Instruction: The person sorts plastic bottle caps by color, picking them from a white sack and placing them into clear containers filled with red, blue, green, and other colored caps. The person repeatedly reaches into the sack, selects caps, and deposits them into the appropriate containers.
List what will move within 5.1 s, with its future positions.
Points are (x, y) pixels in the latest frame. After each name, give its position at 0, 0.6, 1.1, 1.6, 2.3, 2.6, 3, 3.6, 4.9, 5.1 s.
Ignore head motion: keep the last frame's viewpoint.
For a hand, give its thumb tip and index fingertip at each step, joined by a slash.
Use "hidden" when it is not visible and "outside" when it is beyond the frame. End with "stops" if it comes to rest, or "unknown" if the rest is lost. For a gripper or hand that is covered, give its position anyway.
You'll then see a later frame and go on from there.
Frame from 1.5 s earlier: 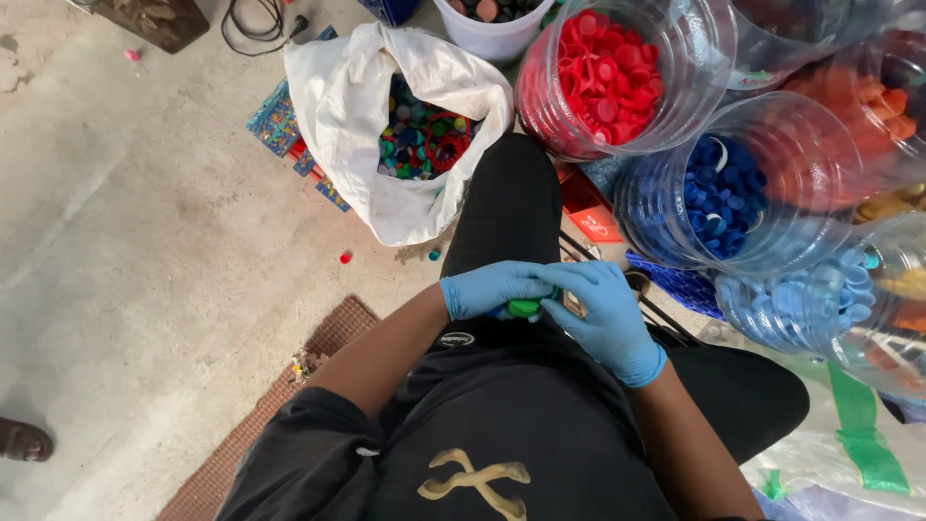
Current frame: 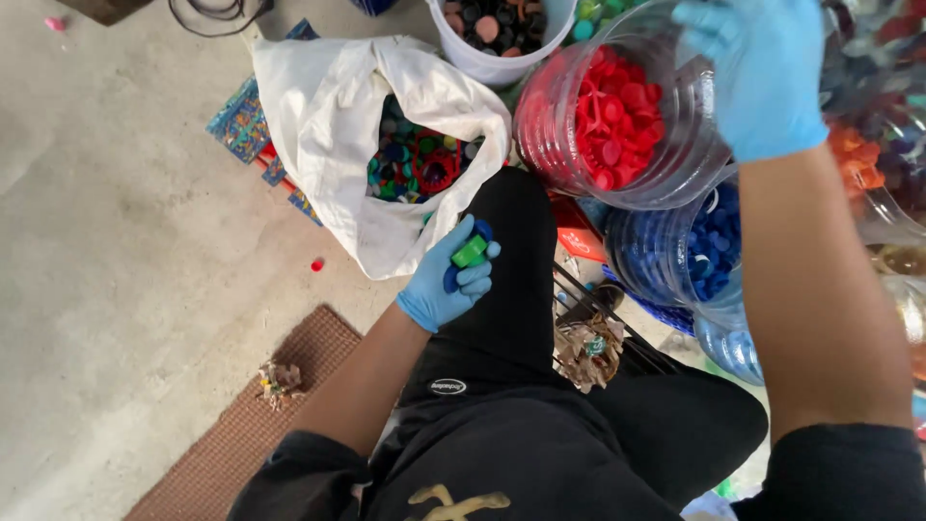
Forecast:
green bottle cap: (470, 252) (499, 257) (666, 39) hidden hidden hidden hidden hidden hidden hidden
dark blue bottle cap: (482, 232) (510, 228) (499, 233) (487, 224) (590, 284) (637, 305) (695, 333) hidden hidden hidden
dark blue bottle cap: (451, 279) (484, 277) (470, 277) (465, 270) (671, 321) hidden hidden hidden hidden hidden
left hand: (471, 217)/(478, 248) (505, 216)/(509, 245) (493, 218)/(500, 241) (478, 213)/(491, 229) (592, 267)/(601, 288) (638, 291)/(642, 302) (678, 325)/(685, 318) (485, 215)/(492, 209) (386, 180)/(380, 160) (356, 170)/(351, 160)
right hand: (714, 8)/(664, 5) (501, 258)/(501, 238) (660, 53)/(670, 30) unknown

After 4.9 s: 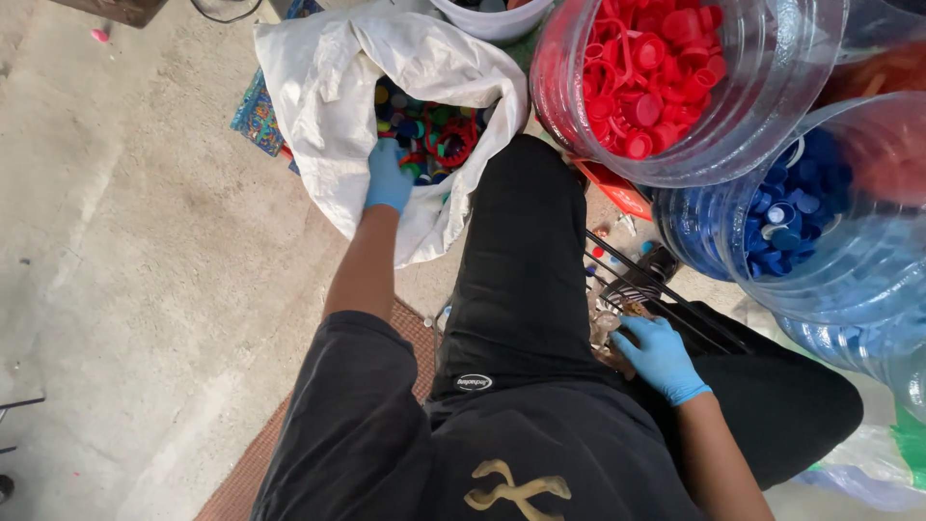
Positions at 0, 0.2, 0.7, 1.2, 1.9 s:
handful of mixed bottle caps: hidden hidden hidden (409, 139) (434, 174)
left hand: (410, 168)/(402, 148) (382, 159)/(375, 149) (444, 177)/(435, 159) (425, 142)/(420, 132) (445, 157)/(435, 154)
right hand: (613, 336)/(616, 324) (611, 336)/(613, 323) (612, 336)/(613, 324) (613, 336)/(614, 325) (640, 352)/(633, 332)

